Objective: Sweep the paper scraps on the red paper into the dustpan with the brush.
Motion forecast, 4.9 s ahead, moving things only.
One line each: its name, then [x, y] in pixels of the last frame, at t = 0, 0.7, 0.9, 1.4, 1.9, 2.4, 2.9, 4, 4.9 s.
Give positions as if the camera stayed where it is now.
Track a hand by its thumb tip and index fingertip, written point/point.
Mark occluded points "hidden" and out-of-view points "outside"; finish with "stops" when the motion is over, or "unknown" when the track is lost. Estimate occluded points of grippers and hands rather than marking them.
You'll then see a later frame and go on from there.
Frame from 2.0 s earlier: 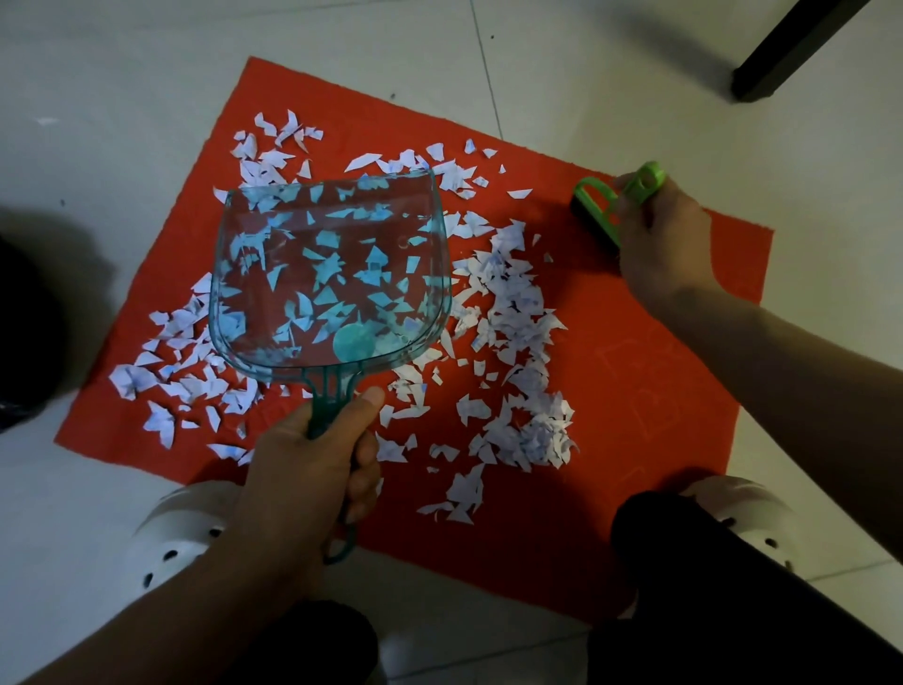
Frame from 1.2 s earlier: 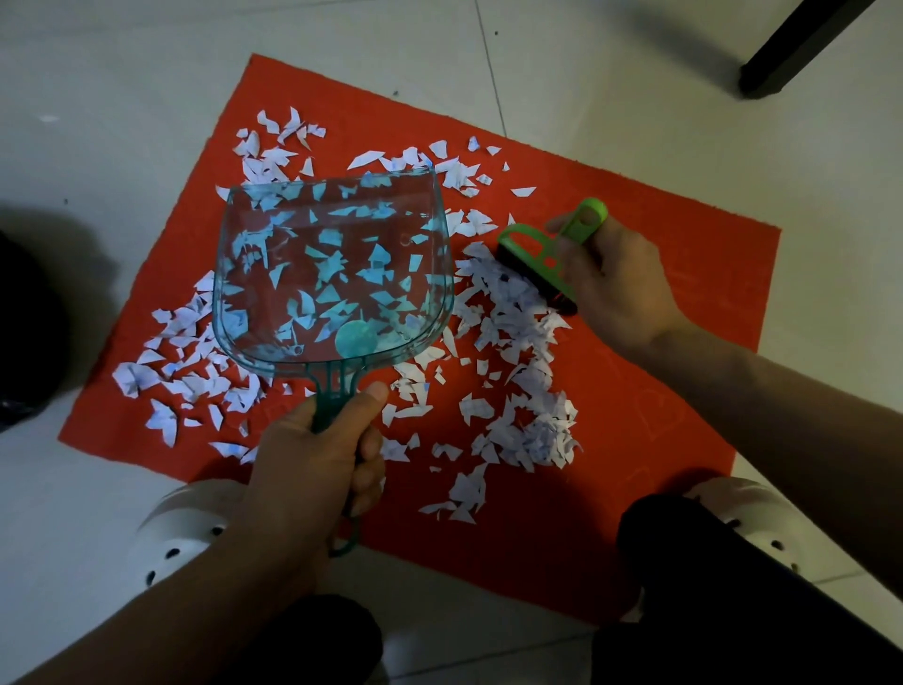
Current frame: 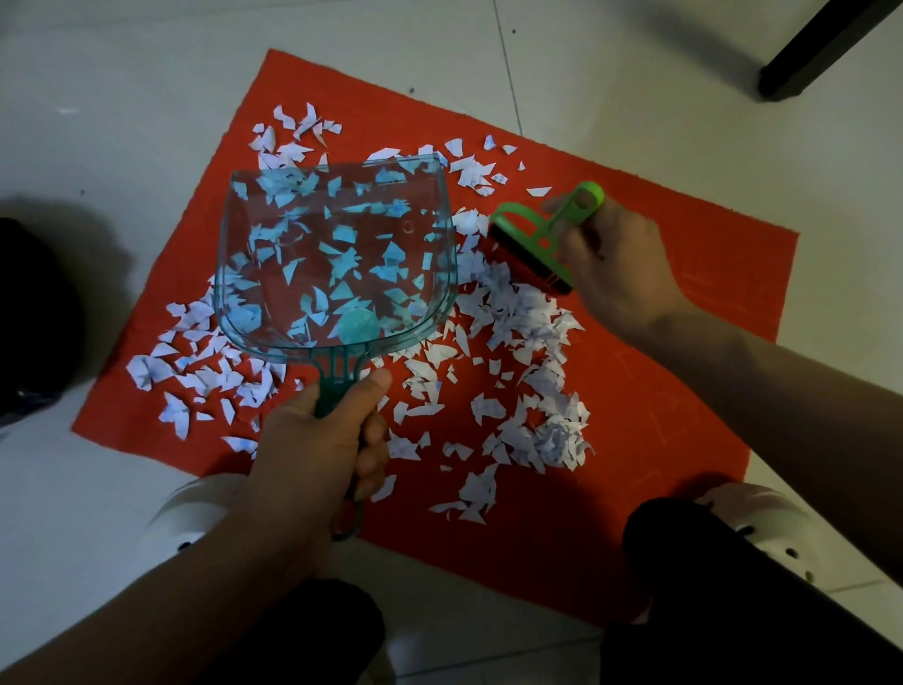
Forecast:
translucent teal dustpan: [339, 264] [325, 256] [324, 257] [327, 255] [315, 249] [310, 240] [298, 224] [282, 216] [262, 214]
small green hand brush: [540, 239] [545, 207] [587, 184] [582, 187] [556, 200] [540, 199] [515, 180] [476, 167] [493, 118]
white paper scraps: [484, 321] [476, 318] [476, 319] [476, 318] [470, 313] [467, 308] [462, 303] [451, 297] [445, 299]
left hand: [384, 369]/[372, 407] [373, 360]/[360, 407] [374, 364]/[359, 404] [376, 356]/[363, 411] [367, 351]/[353, 398] [363, 340]/[350, 394] [352, 326]/[340, 365] [338, 318]/[328, 352] [323, 316]/[315, 353]
right hand: [564, 214]/[549, 207] [567, 175]/[553, 170] [606, 170]/[596, 160] [604, 175]/[589, 164] [578, 175]/[563, 169] [561, 171]/[543, 166] [535, 156]/[516, 155] [488, 131]/[474, 140] [512, 86]/[499, 89]

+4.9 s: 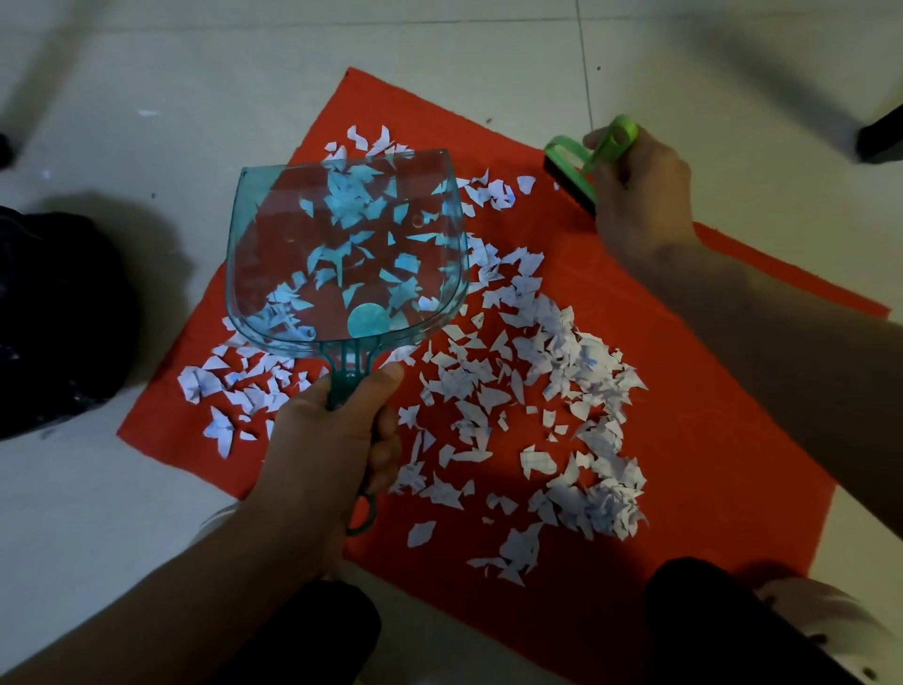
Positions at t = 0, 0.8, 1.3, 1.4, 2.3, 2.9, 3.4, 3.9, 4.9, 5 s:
translucent teal dustpan: [348, 257] [320, 257] [311, 257] [308, 257] [299, 262] [313, 272] [331, 345] [335, 431] [322, 442] [320, 442]
small green hand brush: [584, 167] [535, 201] [526, 213] [527, 201] [506, 184] [531, 228] [571, 282] [592, 479] [532, 577] [518, 606]
white paper scraps: [522, 359] [515, 357] [513, 358] [513, 357] [511, 357] [515, 356] [521, 376] [528, 413] [504, 406] [504, 400]
left hand: [395, 366]/[384, 406] [376, 362]/[366, 396] [369, 360]/[358, 397] [367, 360]/[355, 397] [359, 365]/[346, 396] [371, 377]/[358, 415] [389, 441]/[374, 509] [387, 532]/[363, 590] [369, 547]/[349, 584] [368, 547]/[350, 585]
right hand: [612, 138]/[594, 137] [553, 171]/[539, 179] [545, 186]/[524, 187] [549, 163]/[527, 166] [523, 173]/[503, 172] [551, 212]/[526, 213] [594, 263]/[568, 258] [625, 463]/[598, 465] [548, 566]/[525, 550] [530, 600]/[505, 582]

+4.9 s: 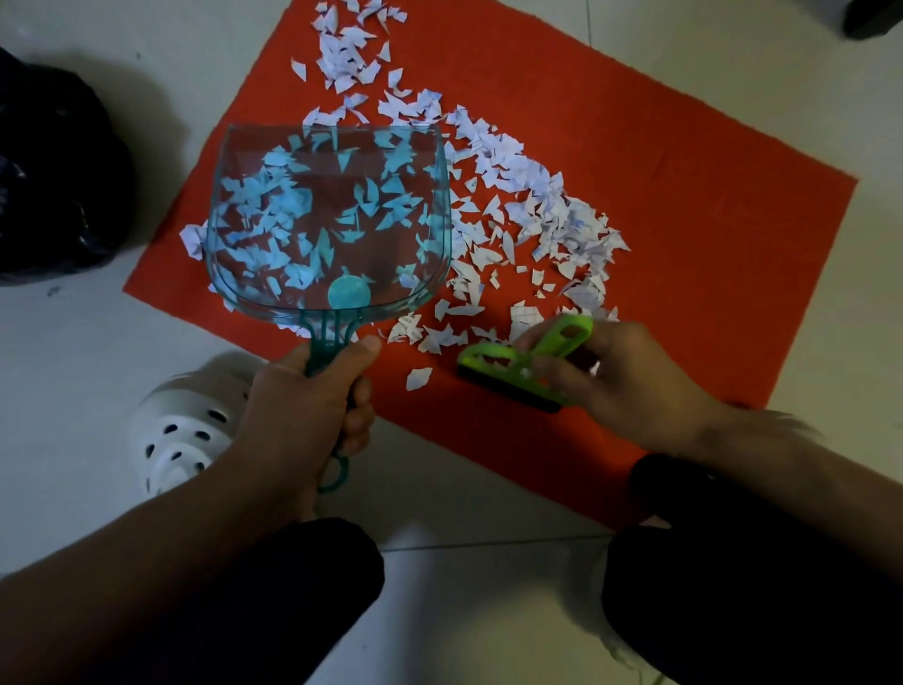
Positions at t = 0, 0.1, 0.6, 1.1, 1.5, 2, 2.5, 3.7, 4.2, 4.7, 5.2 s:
translucent teal dustpan: [330, 232] [328, 231] [314, 231] [306, 233] [298, 233] [296, 234] [297, 233] [271, 232] [266, 231] [254, 228] [216, 227]
small green hand brush: [521, 367] [508, 396] [510, 380] [499, 367] [525, 309] [520, 302] [519, 305] [433, 356] [428, 352] [426, 346] [400, 326]
white paper scraps: [498, 209] [497, 209] [496, 208] [491, 208] [490, 206] [491, 207] [492, 205] [479, 210] [480, 210] [478, 210] [464, 207]
left hand: [376, 335]/[358, 367] [374, 335]/[359, 367] [361, 336]/[349, 370] [355, 335]/[340, 369] [349, 331]/[338, 363] [346, 331]/[337, 366] [346, 332]/[335, 365] [330, 329]/[318, 359] [324, 325]/[312, 360] [315, 321]/[303, 350] [287, 317]/[275, 365]
right hand: [535, 357]/[515, 345] [519, 389]/[497, 379] [522, 373]/[500, 359] [511, 360]/[491, 350] [539, 302]/[524, 287] [533, 296]/[519, 281] [532, 301]/[518, 284] [441, 346]/[430, 339] [437, 345]/[422, 332] [433, 336]/[417, 325] [405, 307]/[388, 299]

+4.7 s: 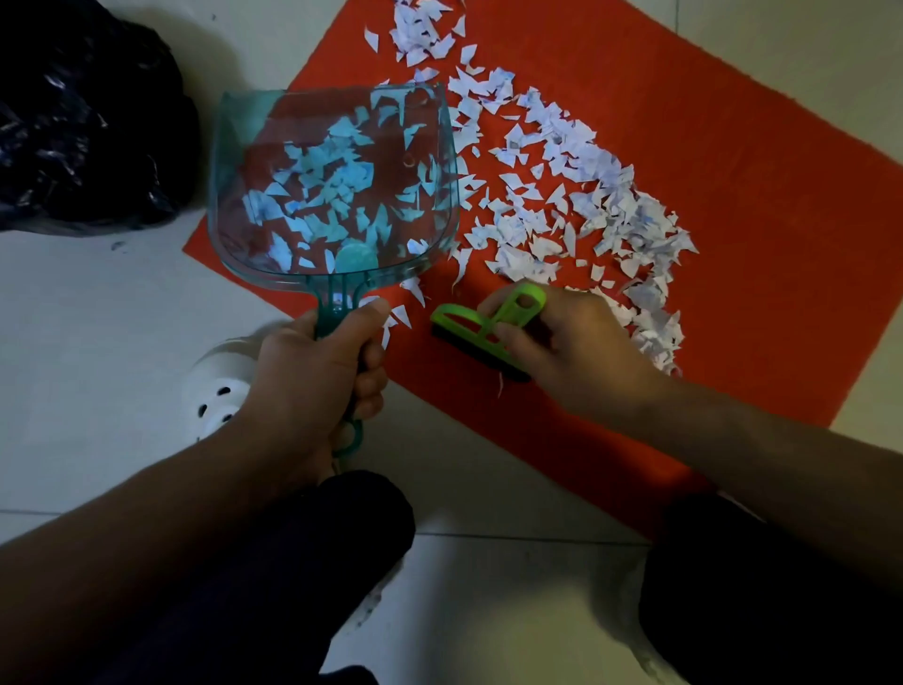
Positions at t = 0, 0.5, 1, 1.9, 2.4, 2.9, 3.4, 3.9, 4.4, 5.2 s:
translucent teal dustpan: [334, 195] [299, 191] [276, 199] [276, 198] [265, 195] [213, 199] [178, 206] [178, 198] [190, 194] [203, 191]
small green hand brush: [488, 332] [465, 309] [411, 319] [452, 304] [462, 275] [451, 251] [396, 263] [390, 254] [391, 273] [440, 238]
white paper scraps: [560, 195] [549, 190] [535, 192] [533, 192] [532, 184] [516, 168] [502, 185] [504, 185] [503, 184] [508, 168]
left hand: [383, 295]/[369, 324] [356, 289]/[342, 337] [341, 299]/[326, 325] [339, 293]/[327, 325] [330, 290]/[315, 337] [285, 294]/[273, 340] [261, 296]/[247, 344] [262, 290]/[249, 336] [271, 289]/[259, 335] [280, 287]/[265, 333]
right hand: [497, 322]/[481, 310] [474, 290]/[456, 280] [409, 301]/[407, 298] [460, 283]/[447, 272] [468, 252]/[458, 238] [462, 220]/[454, 214] [398, 246]/[395, 237] [391, 233]/[392, 226] [390, 248]/[387, 240] [449, 203]/[444, 196]

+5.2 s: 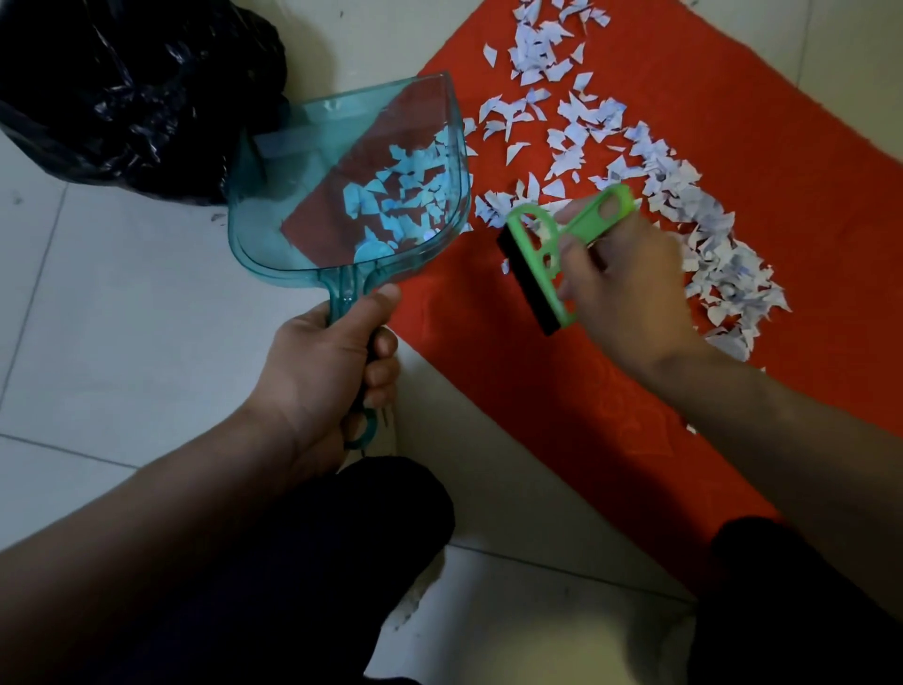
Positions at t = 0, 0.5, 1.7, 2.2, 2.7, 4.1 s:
translucent teal dustpan: [350, 185] [358, 187] [245, 108] [257, 104] [263, 110] [188, 128]
small green hand brush: [547, 260] [568, 257] [423, 273] [443, 279] [469, 267] [424, 240]
white paper scraps: [635, 202] [637, 194] [588, 193] [595, 192] [598, 193] [585, 195]
left hand: [397, 286]/[378, 328] [401, 286]/[383, 329] [309, 261]/[292, 308] [313, 260]/[298, 307] [318, 266]/[309, 304] [263, 280]/[250, 323]
right hand: [567, 228]/[559, 219] [587, 223]/[580, 220] [432, 252]/[418, 250] [452, 260]/[439, 252] [476, 248]/[467, 241] [432, 216]/[420, 210]

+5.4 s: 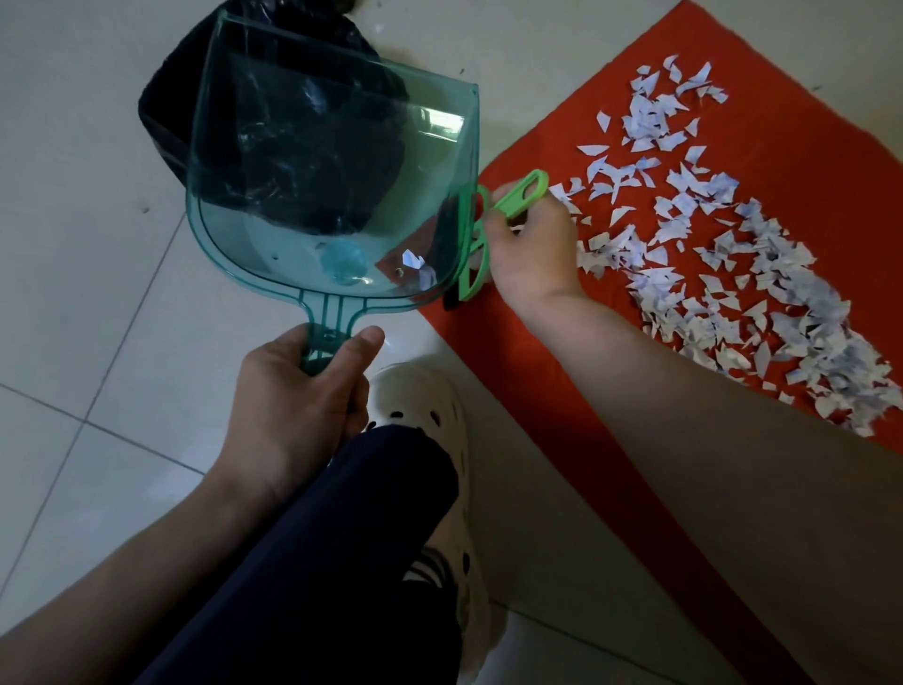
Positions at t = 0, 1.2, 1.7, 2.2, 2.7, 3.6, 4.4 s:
translucent teal dustpan: [333, 175] [373, 186] [389, 190] [436, 207] [473, 219] [483, 226] [484, 233]
small green hand brush: [481, 234] [527, 211] [571, 246] [624, 272] [689, 299] [605, 306] [701, 306]
white paper scraps: [707, 261] [718, 258] [731, 264] [761, 259] [774, 247] [770, 289] [789, 261]
left hand: [374, 324]/[353, 366] [401, 331]/[383, 375] [416, 336]/[395, 385] [455, 348]/[435, 387] [481, 353]/[457, 399] [490, 358]/[470, 393] [493, 361]/[472, 399]
right hand: [491, 210]/[486, 204] [540, 183]/[535, 181] [601, 221]/[588, 213] [654, 251]/[641, 244] [725, 270]/[704, 266] [622, 285]/[614, 276] [738, 274]/[726, 272]

